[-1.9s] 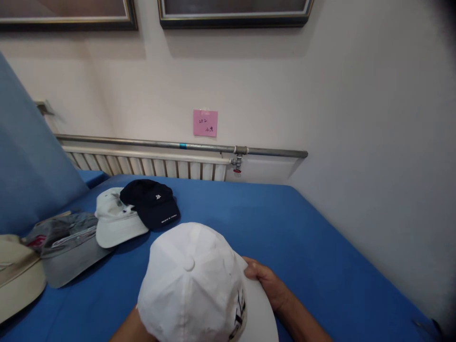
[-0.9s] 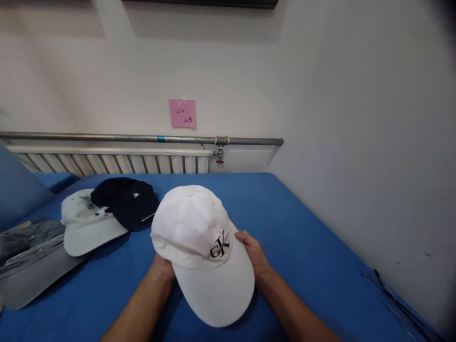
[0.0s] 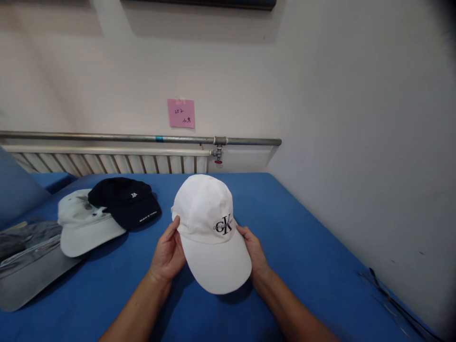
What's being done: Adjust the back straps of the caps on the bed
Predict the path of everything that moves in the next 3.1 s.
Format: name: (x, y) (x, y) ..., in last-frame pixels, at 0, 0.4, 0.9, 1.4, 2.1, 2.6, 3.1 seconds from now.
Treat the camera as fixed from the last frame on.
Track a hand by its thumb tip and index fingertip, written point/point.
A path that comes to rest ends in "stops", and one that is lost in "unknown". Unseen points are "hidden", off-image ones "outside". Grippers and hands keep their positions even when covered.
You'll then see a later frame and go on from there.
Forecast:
white CK baseball cap: (210, 233) (208, 231) (208, 233) (208, 234) (209, 231) (206, 232) (200, 237)
left hand: (181, 217)/(190, 208) (172, 214)/(181, 201) (180, 214)/(189, 206) (183, 217)/(193, 212) (172, 222)/(182, 213) (181, 221)/(192, 216) (178, 219)/(189, 217)

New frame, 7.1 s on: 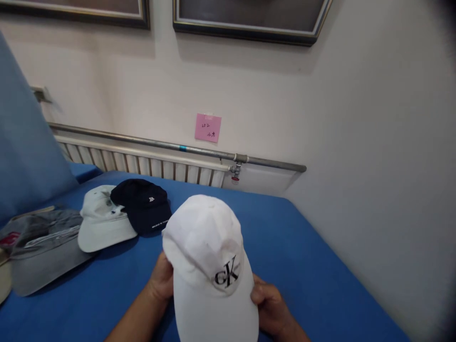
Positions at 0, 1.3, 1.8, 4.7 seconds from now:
white CK baseball cap: (212, 273) (207, 259) (211, 253) (253, 259)
right hand: (252, 301)/(231, 280) (243, 283)/(231, 264) (244, 282)/(235, 260) outside

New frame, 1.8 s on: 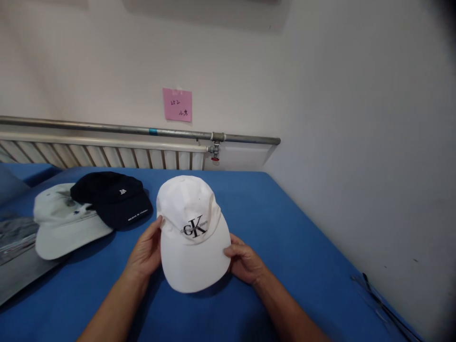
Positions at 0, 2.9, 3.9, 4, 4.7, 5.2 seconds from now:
white CK baseball cap: (192, 233) (233, 230) stops
left hand: (168, 219)/(173, 212) outside outside outside outside outside
right hand: (224, 252)/(215, 235) outside unknown

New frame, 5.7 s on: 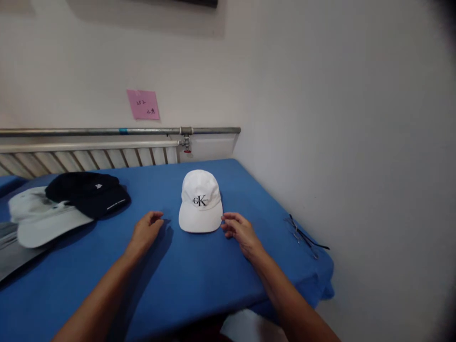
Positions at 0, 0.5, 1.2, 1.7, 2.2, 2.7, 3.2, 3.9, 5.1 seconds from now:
white CK baseball cap: (201, 201) (201, 201) (201, 201) (188, 212) (186, 215) (188, 219) (186, 218) (186, 220) (188, 223)
left hand: (162, 219)/(163, 215) (174, 201)/(172, 199) (169, 196)/(170, 198) (160, 195)/(168, 193) (163, 197)/(170, 195) (163, 196)/(171, 194) (168, 199)/(174, 198) (166, 200)/(172, 197) (169, 202)/(177, 199)
right hand: (224, 221)/(222, 216) (215, 198)/(214, 192) (212, 189)/(212, 189) (206, 194)/(207, 194) (204, 192)/(202, 192) (203, 195)/(202, 194) (204, 192)/(201, 193) (202, 192)/(198, 193) (204, 196)/(198, 198)

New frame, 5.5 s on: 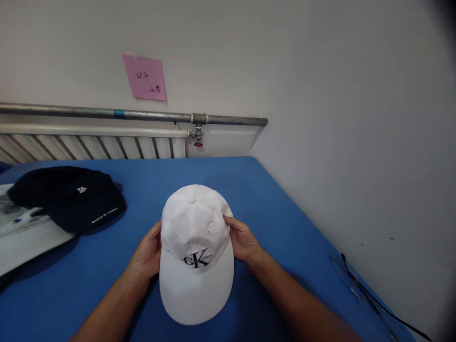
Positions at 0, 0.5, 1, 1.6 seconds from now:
right hand: (221, 218)/(213, 217) (223, 209)/(219, 208) stops

